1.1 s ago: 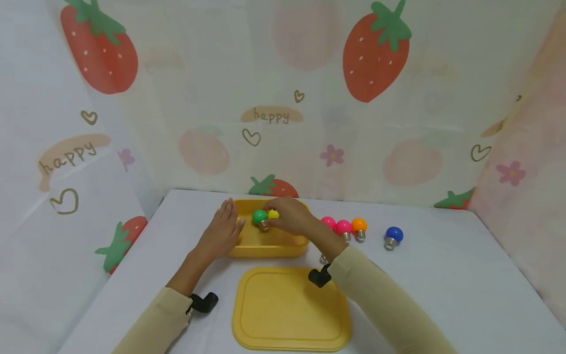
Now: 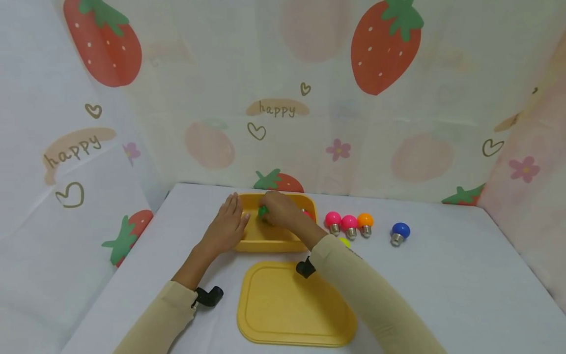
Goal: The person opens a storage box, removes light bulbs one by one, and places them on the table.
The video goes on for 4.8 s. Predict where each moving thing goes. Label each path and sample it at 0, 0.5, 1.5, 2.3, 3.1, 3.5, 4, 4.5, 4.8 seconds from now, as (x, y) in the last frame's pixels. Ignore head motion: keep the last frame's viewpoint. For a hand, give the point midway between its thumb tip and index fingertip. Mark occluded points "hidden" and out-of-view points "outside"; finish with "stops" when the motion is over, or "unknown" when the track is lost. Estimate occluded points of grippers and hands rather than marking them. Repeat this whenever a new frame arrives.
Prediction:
green light bulb: (264, 212) (264, 214) (273, 209) (304, 213) (330, 222) (344, 229) (356, 237) (361, 242) (362, 244)
right hand: (259, 210) (259, 210) (268, 207) (298, 209) (322, 218) (336, 223) (348, 231) (351, 236) (352, 237)

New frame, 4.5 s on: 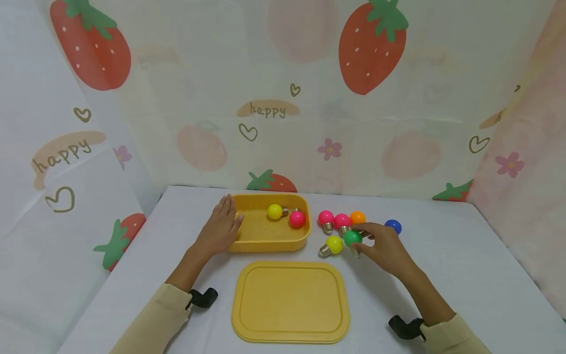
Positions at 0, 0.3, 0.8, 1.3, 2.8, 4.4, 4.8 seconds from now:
right hand: (343, 234) (344, 235) (344, 237) (344, 239) (345, 233) (286, 208) (276, 208)

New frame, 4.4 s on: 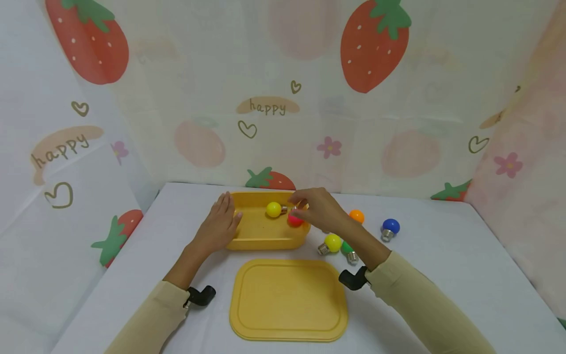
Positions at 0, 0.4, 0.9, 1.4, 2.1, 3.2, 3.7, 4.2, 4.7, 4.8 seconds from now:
yellow light bulb: (275, 210) (275, 210) (273, 209) (272, 209) (272, 210) (277, 208) (285, 205) (296, 208) (312, 219) (315, 222)
right hand: (285, 206) (275, 206) (270, 204) (267, 206) (267, 207) (272, 206) (279, 202) (290, 204) (305, 213) (309, 215)

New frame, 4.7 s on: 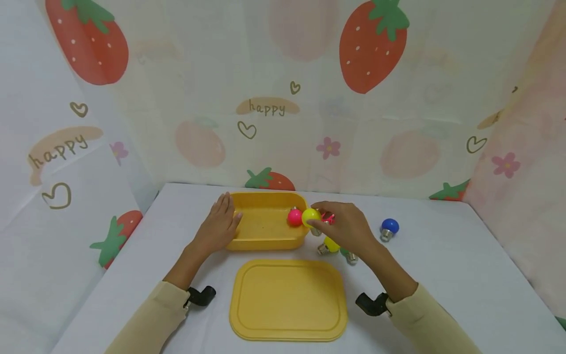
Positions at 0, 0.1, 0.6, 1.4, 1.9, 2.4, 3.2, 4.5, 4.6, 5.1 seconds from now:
yellow light bulb: (311, 219) (315, 222) (332, 232) (363, 236) (371, 241) (371, 246) (370, 247) stops
right hand: (305, 214) (308, 216) (325, 225) (354, 228) (361, 232) (361, 237) (359, 238) (353, 223) (350, 222) (326, 214)

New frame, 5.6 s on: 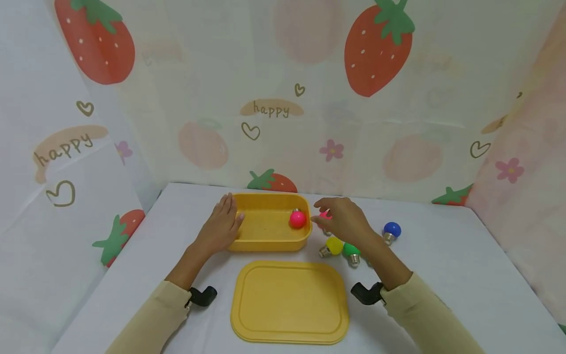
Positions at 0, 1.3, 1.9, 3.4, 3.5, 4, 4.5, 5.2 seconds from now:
pink light bulb: (297, 218) (297, 218) hidden (288, 220) (287, 223) (285, 226) (294, 226) (317, 231)
right hand: (308, 212) (279, 216) (281, 217) (284, 219) (283, 220) (281, 224) (289, 224) (309, 230)

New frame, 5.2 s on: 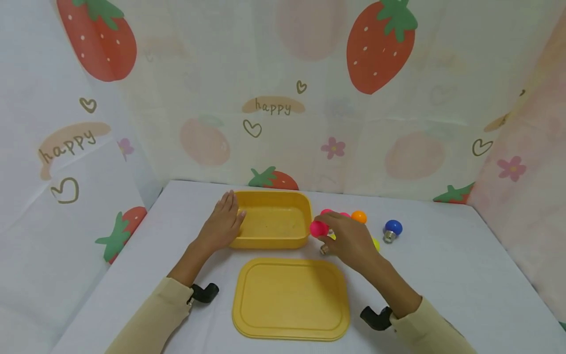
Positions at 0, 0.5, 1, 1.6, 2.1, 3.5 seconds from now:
pink light bulb: (318, 228) (340, 230) (359, 234) (378, 242) (386, 247) hidden
right hand: (311, 228) (333, 231) (351, 233) (369, 240) (377, 244) unknown

